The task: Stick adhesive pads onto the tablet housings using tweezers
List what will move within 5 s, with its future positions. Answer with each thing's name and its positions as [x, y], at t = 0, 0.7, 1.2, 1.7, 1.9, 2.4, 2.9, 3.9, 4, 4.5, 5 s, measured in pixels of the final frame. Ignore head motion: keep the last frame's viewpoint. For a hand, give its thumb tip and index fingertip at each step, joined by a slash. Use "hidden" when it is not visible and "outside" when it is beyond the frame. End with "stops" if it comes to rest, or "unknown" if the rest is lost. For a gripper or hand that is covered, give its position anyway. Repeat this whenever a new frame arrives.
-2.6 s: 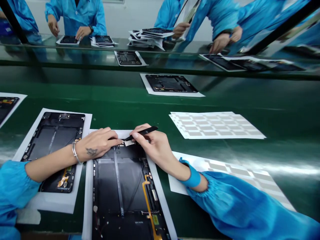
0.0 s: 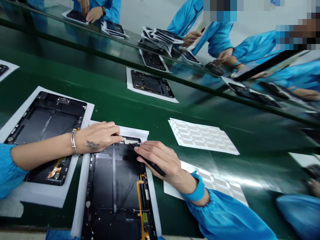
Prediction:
black tweezers: [151, 163] [163, 132] [163, 156] [156, 160] [173, 136] [163, 134] [151, 136] [173, 136] [176, 133] [150, 146] [147, 142]
left hand: [112, 139]/[118, 141] [113, 138]/[125, 140] [113, 137]/[125, 140] [113, 137]/[124, 141] [112, 137]/[124, 141] [113, 138]/[124, 141] [113, 139]/[120, 140] [112, 137]/[121, 138] [116, 135]/[121, 135] [133, 136]/[134, 130] [120, 134]/[129, 128]
right hand: [138, 157]/[130, 153] [157, 127]/[149, 136] [149, 155]/[143, 150] [146, 155]/[138, 152] [161, 133]/[154, 137] [155, 130]/[149, 137] [144, 135]/[136, 138] [163, 138]/[154, 137] [168, 131]/[156, 134] [144, 146]/[133, 144] [143, 143]/[133, 141]

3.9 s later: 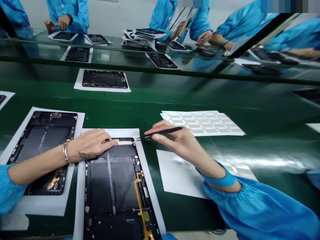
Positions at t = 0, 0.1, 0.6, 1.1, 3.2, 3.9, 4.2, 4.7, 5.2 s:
black tweezers: [160, 133] [162, 128] [141, 146] [138, 142] [198, 170] [274, 185] [262, 185] [258, 182] [255, 182]
black tablet housing on white liner: [119, 191] [119, 191] [119, 191] [119, 191] [81, 66] [161, 82] stops
black tablet housing on white liner: [42, 150] [42, 150] [42, 150] [42, 150] [42, 150] [97, 180] [118, 191] stops
left hand: [106, 142]/[115, 142] [109, 140]/[115, 139] [127, 138]/[127, 132] [113, 138]/[120, 131] [58, 58]/[55, 60] unknown
right hand: [150, 136]/[144, 136] [153, 129]/[145, 132] [136, 147]/[126, 146] [134, 143]/[125, 143] [198, 175]/[184, 160] [275, 181]/[246, 176] [255, 182]/[230, 177] [243, 175]/[230, 178] [241, 176]/[229, 180]

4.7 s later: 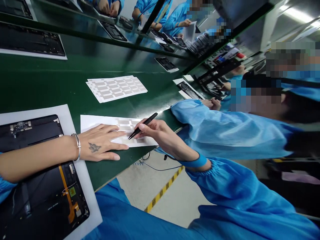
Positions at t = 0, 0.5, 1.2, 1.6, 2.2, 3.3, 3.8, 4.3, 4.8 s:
black tweezers: [143, 126] [142, 126] [80, 102] [43, 108] [44, 109] [45, 108] [46, 109] [48, 107] [53, 109]
small beige adhesive pad: [128, 137] [128, 137] [60, 127] [41, 133] [44, 133] [49, 132] [50, 132] stops
left hand: [119, 157]/[126, 149] [118, 156]/[126, 149] [26, 132]/[28, 131] [25, 137]/[34, 138] [28, 138]/[36, 138] [27, 138]/[37, 138] [28, 137]/[37, 137] [25, 138]/[39, 136] [20, 138]/[36, 135]
right hand: [136, 125]/[134, 130] [134, 126]/[133, 131] [66, 97]/[76, 111] [26, 107]/[51, 121] [26, 107]/[53, 121] [28, 106]/[51, 119] [29, 107]/[52, 119] [31, 107]/[51, 118] [35, 111]/[46, 119]

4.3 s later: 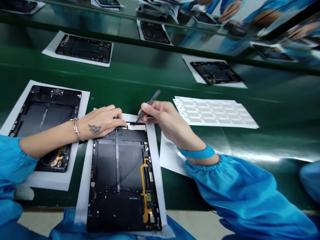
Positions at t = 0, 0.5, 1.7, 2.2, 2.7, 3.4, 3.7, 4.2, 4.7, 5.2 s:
black tweezers: [148, 107] [158, 111] [168, 116] [167, 112] [151, 118] [153, 121] [165, 120] [188, 114] [141, 128] [140, 125]
small beige adhesive pad: [137, 127] [134, 127] [134, 127] [134, 127] [134, 127] [134, 127] [134, 127] [134, 127] [133, 120] [131, 113]
left hand: [116, 124]/[122, 126] [114, 123]/[122, 124] [118, 125]/[125, 126] [120, 125]/[132, 125] [111, 126]/[123, 128] [114, 127]/[126, 129] [114, 127]/[124, 129] [127, 124]/[131, 122] [125, 123]/[136, 111] [118, 121]/[128, 111]
right hand: [137, 103]/[142, 116] [148, 109]/[142, 116] [159, 113]/[152, 120] [159, 110]/[152, 116] [143, 118]/[138, 126] [144, 122]/[140, 130] [154, 121]/[150, 127] [171, 114]/[162, 110] [139, 130]/[130, 131] [135, 127]/[127, 128]

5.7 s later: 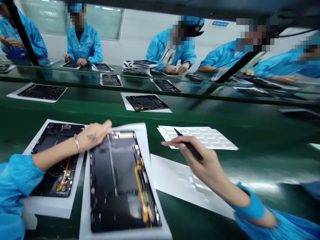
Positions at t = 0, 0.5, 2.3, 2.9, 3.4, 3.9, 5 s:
black tweezers: [189, 145] [183, 171] [248, 185] [245, 182] [238, 180] outside [137, 134]
black tablet housing on white liner: [122, 179] [87, 94] [40, 96] stops
black tablet housing on white liner: [54, 157] [54, 157] [120, 175] [124, 192] stops
small beige adhesive pad: hidden hidden hidden [214, 188] [214, 188] [251, 177] [129, 150]
left hand: [108, 129]/[105, 131] [96, 96]/[94, 91] outside/[186, 217] [196, 207]/[209, 201] [193, 204]/[210, 202] [196, 205]/[215, 203] [103, 149]/[117, 152]
right hand: [175, 146]/[169, 144] [184, 175]/[168, 162] [241, 182]/[223, 181] [233, 175]/[223, 182] [225, 175]/[221, 182] [316, 175]/[281, 178] [130, 131]/[136, 143]

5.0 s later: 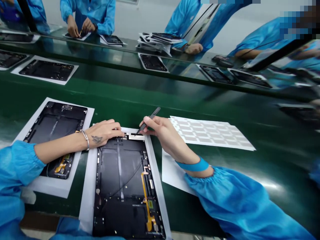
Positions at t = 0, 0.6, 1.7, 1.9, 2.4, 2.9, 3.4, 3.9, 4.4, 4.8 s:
black tweezers: [148, 121] [146, 121] [146, 121] [146, 121] [144, 126] [144, 128] [156, 125] [163, 128] [151, 129] [149, 131]
left hand: [107, 133]/[122, 138] [107, 133]/[123, 137] [108, 133]/[125, 137] [108, 132]/[125, 136] [107, 132]/[124, 136] [107, 131]/[124, 136] [115, 134]/[121, 137] [121, 136]/[130, 137] [117, 135]/[129, 138] [116, 135]/[127, 139]
right hand: [141, 116]/[144, 130] [139, 117]/[145, 131] [139, 117]/[143, 130] [139, 117]/[140, 129] [139, 124]/[135, 131] [138, 127]/[134, 134] [149, 124]/[143, 130] [157, 125]/[151, 131] [146, 127]/[140, 133] [142, 131]/[137, 141]

